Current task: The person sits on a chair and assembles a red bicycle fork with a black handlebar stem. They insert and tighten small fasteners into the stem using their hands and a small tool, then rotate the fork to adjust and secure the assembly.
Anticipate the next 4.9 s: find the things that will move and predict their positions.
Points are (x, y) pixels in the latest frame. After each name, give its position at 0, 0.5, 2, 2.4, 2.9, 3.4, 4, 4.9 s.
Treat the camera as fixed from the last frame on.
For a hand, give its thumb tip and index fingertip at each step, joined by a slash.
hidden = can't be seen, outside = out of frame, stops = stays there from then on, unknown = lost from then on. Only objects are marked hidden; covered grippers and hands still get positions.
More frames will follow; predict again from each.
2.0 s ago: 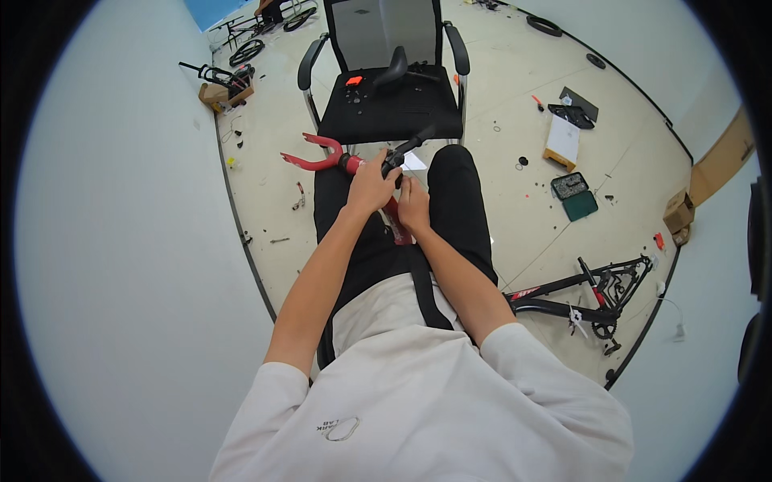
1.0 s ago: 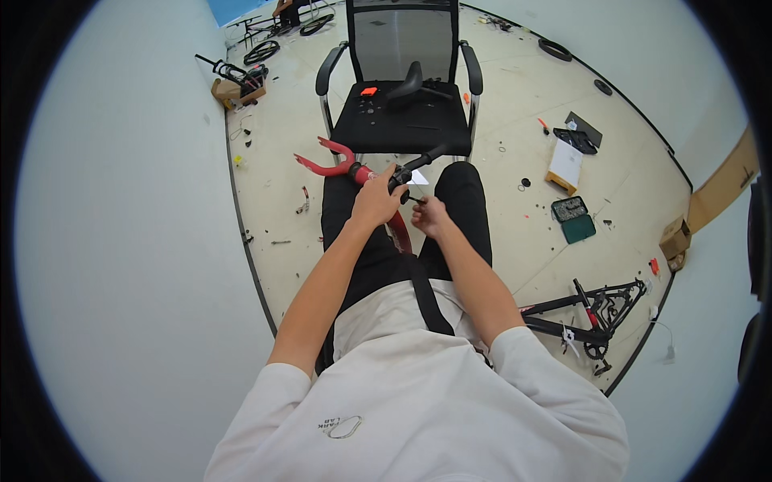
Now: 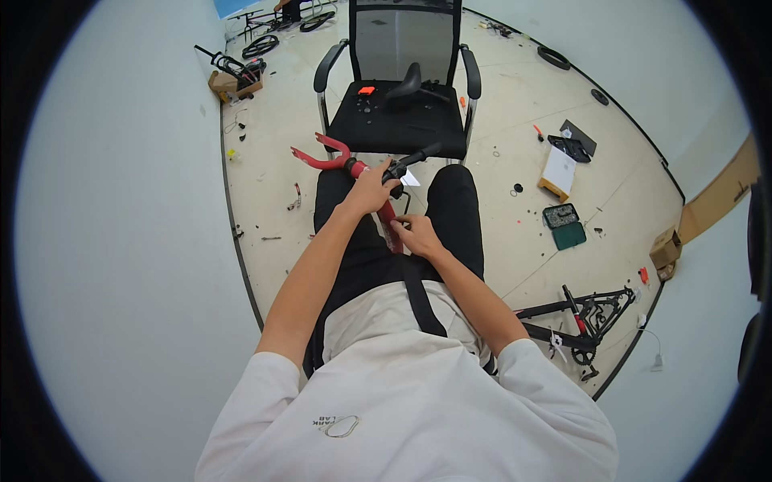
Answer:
black hex key: (408, 205) (396, 220) (379, 228) (407, 198) (407, 205) (407, 208) (402, 203) (400, 194)
left hand: (398, 182)/(389, 157) (391, 198)/(385, 171) (384, 190)/(374, 166) (378, 191)/(369, 165) (386, 186)/(378, 163) (382, 190)/(375, 168) (382, 190)/(374, 168) unknown
right hand: (396, 224)/(395, 219) (432, 184)/(436, 166) (386, 235)/(386, 237) (420, 211)/(417, 216) (417, 219)/(414, 222) (423, 200)/(419, 203) (422, 191)/(415, 196) (406, 178)/(404, 183)

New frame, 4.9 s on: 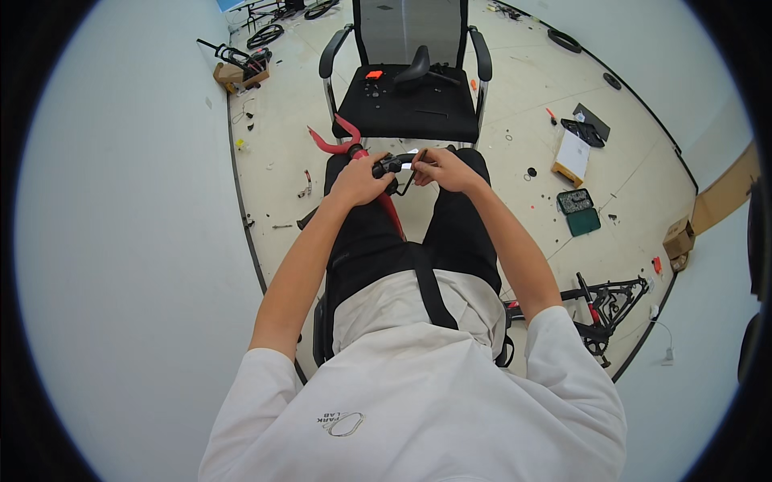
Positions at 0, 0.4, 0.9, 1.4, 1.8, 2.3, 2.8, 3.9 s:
right hand: (416, 164)/(414, 169) (410, 165)/(410, 168) (405, 161)/(407, 165) (423, 163)/(419, 168) (421, 178)/(419, 186) (418, 187)/(423, 183) (397, 205)/(397, 223) (422, 193)/(422, 195)

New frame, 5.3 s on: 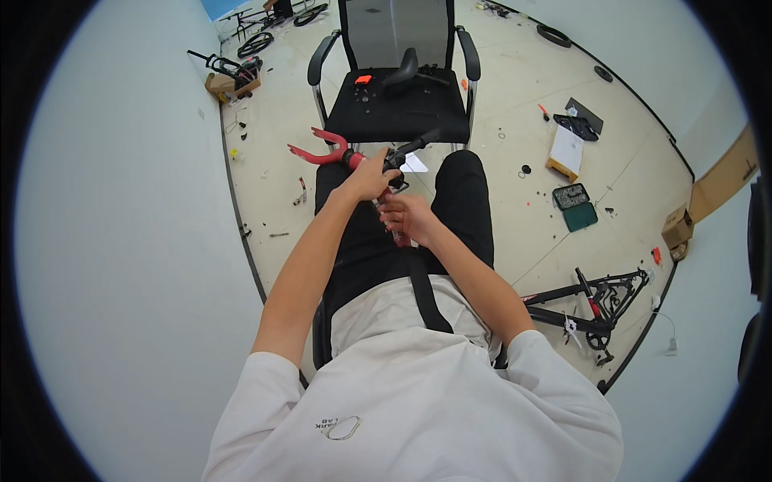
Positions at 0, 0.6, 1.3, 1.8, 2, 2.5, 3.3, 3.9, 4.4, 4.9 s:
black hex key: (399, 190) (420, 177) (389, 187) (380, 200) (395, 197) (404, 182) (410, 164) (417, 173) (418, 187) (419, 186)
right hand: (390, 196)/(383, 202) (434, 151)/(435, 145) (396, 185)/(388, 197) (382, 196)/(377, 200) (385, 207)/(387, 209) (401, 188)/(399, 190) (410, 173)/(410, 168) (427, 187)/(431, 197) (437, 193)/(440, 197) (436, 192)/(438, 203)

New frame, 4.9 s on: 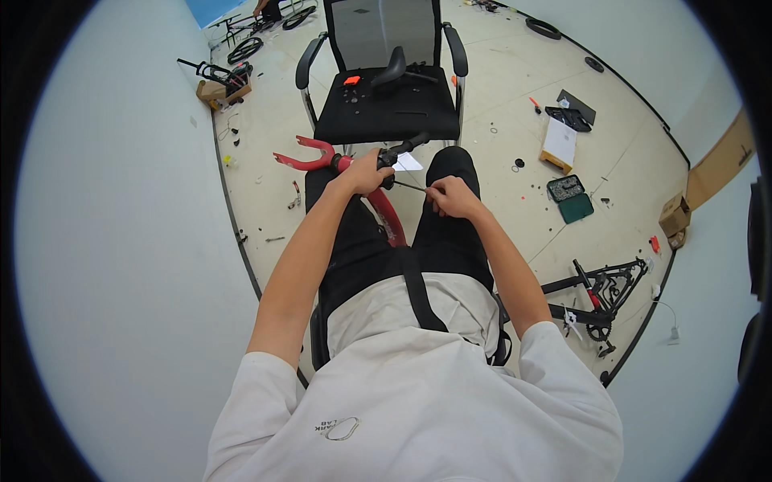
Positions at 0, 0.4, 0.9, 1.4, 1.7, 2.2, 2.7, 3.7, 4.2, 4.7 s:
black hex key: (410, 186) (406, 186) (401, 185) (399, 184) (397, 184) (399, 182) (401, 180) (400, 179) (426, 204) (428, 197)
right hand: (428, 191)/(430, 202) (418, 191)/(418, 196) (404, 188)/(406, 191) (402, 189)/(404, 192) (401, 187)/(403, 190) (401, 184)/(402, 188) (401, 186)/(404, 187) (402, 186)/(405, 185) (405, 179)/(402, 183) (421, 179)/(418, 179)

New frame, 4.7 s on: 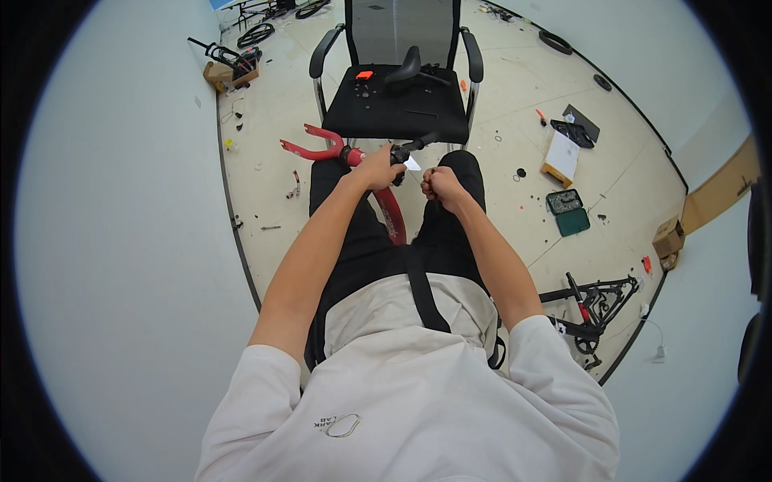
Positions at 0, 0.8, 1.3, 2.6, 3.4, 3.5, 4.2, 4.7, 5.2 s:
black hex key: (434, 199) (436, 195) hidden (441, 236) stops
right hand: (428, 179)/(426, 180) (430, 182)/(426, 184) (438, 195)/(441, 193) (464, 208)/(460, 212) (407, 194)/(398, 196) (408, 194)/(398, 196) (408, 196)/(399, 198) (414, 199)/(409, 202) (453, 205)/(450, 208)

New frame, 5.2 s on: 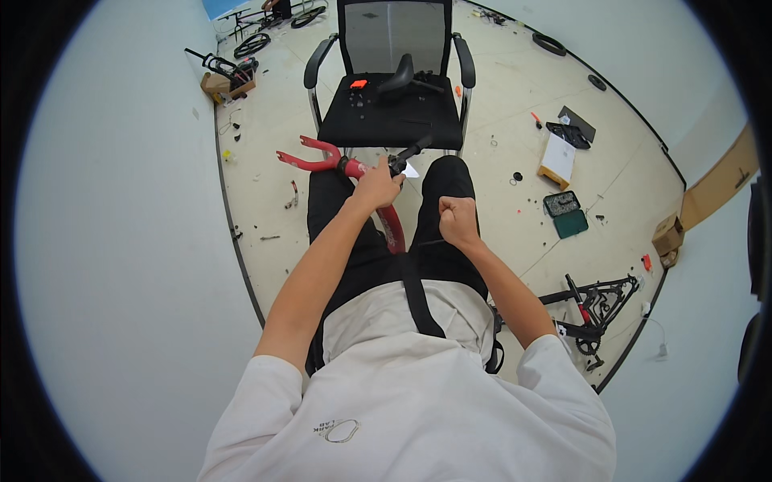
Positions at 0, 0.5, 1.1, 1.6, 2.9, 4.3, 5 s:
black hex key: (433, 242) (433, 242) (433, 242) (433, 242) (430, 238) (404, 194) (401, 191)
right hand: (447, 212)/(445, 215) (456, 213)/(453, 217) (455, 221)/(455, 223) (451, 223)/(450, 226) (437, 244)/(437, 237) (407, 195)/(406, 193) (400, 196)/(408, 199)

